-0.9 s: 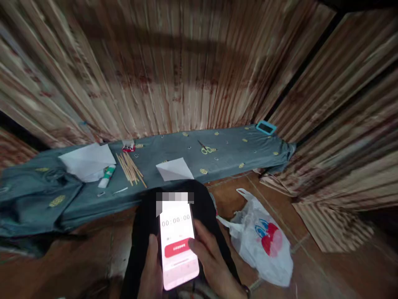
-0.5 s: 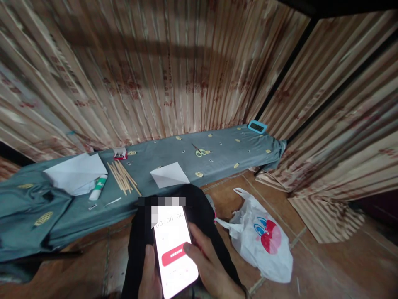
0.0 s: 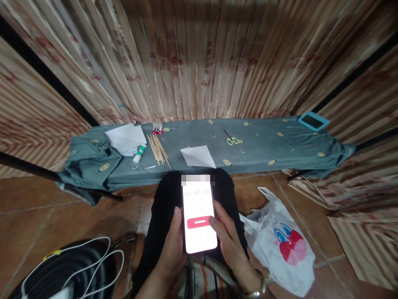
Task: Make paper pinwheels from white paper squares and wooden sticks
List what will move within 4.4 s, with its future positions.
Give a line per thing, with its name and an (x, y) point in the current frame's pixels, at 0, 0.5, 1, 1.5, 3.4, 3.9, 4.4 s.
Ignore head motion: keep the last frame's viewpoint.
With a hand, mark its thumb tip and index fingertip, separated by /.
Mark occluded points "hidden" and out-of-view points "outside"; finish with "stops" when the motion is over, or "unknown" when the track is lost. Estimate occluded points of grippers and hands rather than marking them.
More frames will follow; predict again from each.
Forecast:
smartphone: (199, 215) (198, 204) (203, 196) (216, 189) (280, 138) stops
left hand: (181, 206)/(197, 202) (180, 195)/(198, 191) (186, 190)/(204, 187) (206, 183)/(219, 183) unknown
right hand: (209, 216)/(205, 201) (200, 225)/(216, 194) (196, 228)/(219, 194) (211, 210)/(231, 188) (275, 142)/(291, 140) (278, 139)/(295, 139) (235, 137)/(242, 129)

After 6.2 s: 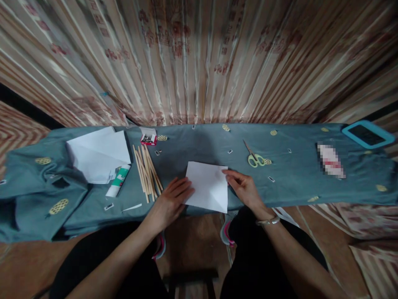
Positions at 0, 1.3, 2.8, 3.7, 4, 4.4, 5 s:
white paper square: (207, 186) (207, 181) stops
left hand: (181, 200)/(194, 191) (199, 194)/(201, 174) (205, 213)/(204, 190) (204, 215)/(205, 192) (205, 215)/(205, 192) (205, 216)/(205, 192) (188, 209)/(187, 188)
right hand: (226, 178)/(220, 174) (215, 187)/(213, 177) (217, 179)/(213, 170) stops

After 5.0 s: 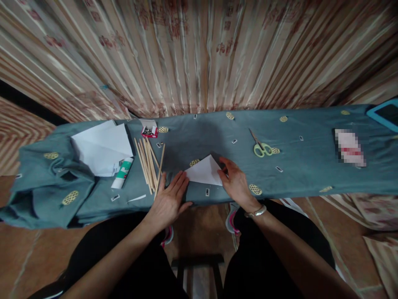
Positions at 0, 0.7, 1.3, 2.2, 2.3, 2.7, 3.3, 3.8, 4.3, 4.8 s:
white paper square: (206, 172) (207, 172) (208, 173) (204, 184) (204, 183) (236, 157) (211, 177) (213, 174) (207, 178) (206, 179)
wooden stick: (160, 169) (167, 175) stops
left hand: (191, 200)/(189, 179) (188, 199)/(184, 178) (191, 200)/(186, 178) (203, 208)/(204, 203) (204, 207)/(206, 202) (216, 194)/(210, 170) (203, 194)/(208, 195) (201, 190)/(186, 166) (196, 187)/(201, 189) (193, 191)/(198, 189)
right hand: (221, 170)/(218, 159) (217, 180)/(227, 161) (227, 184)/(227, 177) (220, 195)/(216, 188) (220, 194)/(216, 185) (234, 186)/(230, 172) (229, 195)/(216, 185) (227, 191)/(215, 182) (223, 192)/(215, 188) (223, 191)/(211, 180)

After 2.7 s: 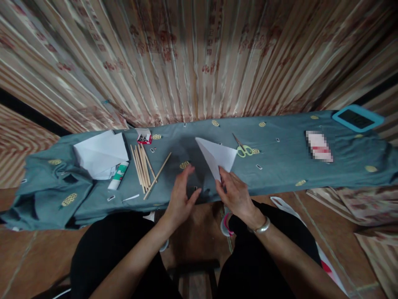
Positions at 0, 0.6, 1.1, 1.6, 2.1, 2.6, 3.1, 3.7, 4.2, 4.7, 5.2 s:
white paper square: (216, 156) (197, 175) (200, 174) (194, 177) (193, 177) (193, 180) (192, 178) (192, 179) (192, 179) (192, 178) (195, 180)
left hand: (200, 189)/(194, 168) (190, 191)/(195, 192) (189, 187)/(173, 165) (184, 185)/(188, 187) (181, 189)/(186, 187) (179, 187)/(181, 187) (188, 194)/(197, 182) (198, 200)/(198, 181) (199, 201)/(197, 181) (199, 203)/(197, 181) (183, 206)/(184, 185)
right hand: (216, 182)/(212, 169) (213, 191)/(202, 182) (213, 188)/(202, 181) (208, 188)/(202, 186) (209, 188)/(197, 178) (204, 183)/(203, 183) (206, 182)/(202, 177) (206, 181)/(203, 176) (206, 180)/(202, 176) (199, 183)/(202, 170) (218, 185)/(220, 172)

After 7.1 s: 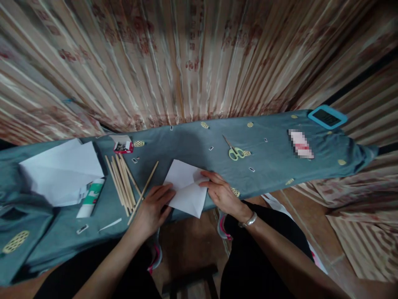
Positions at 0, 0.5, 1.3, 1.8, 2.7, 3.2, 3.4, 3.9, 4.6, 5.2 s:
white paper square: (187, 188) (185, 187) (187, 187) (184, 175) (151, 144) (167, 145) stops
green-handled scissors: (233, 150) (233, 150) (231, 149) (231, 149) (208, 173) (201, 183) stops
left hand: (170, 203)/(175, 192) (164, 200)/(167, 198) (167, 193)/(167, 174) (168, 184)/(170, 171) (143, 156)/(139, 152) (158, 156)/(155, 153) stops
right hand: (209, 187)/(197, 186) (212, 184)/(200, 182) (233, 156)/(230, 148) (234, 156)/(234, 151) (205, 180)/(196, 175) (196, 195)/(188, 189) (195, 195)/(188, 190) (195, 196)/(191, 193) (194, 199)/(190, 192) (194, 200)/(190, 191)

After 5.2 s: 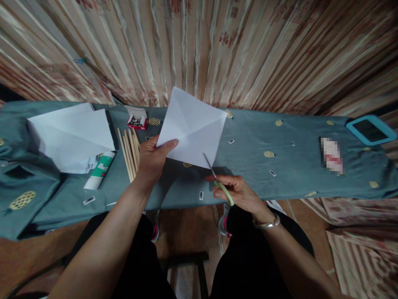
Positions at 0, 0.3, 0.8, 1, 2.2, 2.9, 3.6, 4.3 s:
white paper square: (192, 130) (192, 130) (195, 133) (195, 133) (200, 140) (201, 141) (200, 140) (203, 144)
left hand: (179, 140)/(176, 135) (179, 141)/(176, 136) (182, 143)/(179, 138) (182, 143)/(179, 137) (186, 148)/(184, 143) (187, 149)/(185, 145) (186, 150)/(185, 145) (188, 153)/(187, 149)
right hand: (211, 195)/(205, 183) (211, 195)/(205, 183) (210, 194)/(204, 183) (211, 195)/(205, 183) (209, 193)/(219, 190) (209, 193)/(213, 190) (209, 192)/(209, 189) (208, 193)/(208, 187)

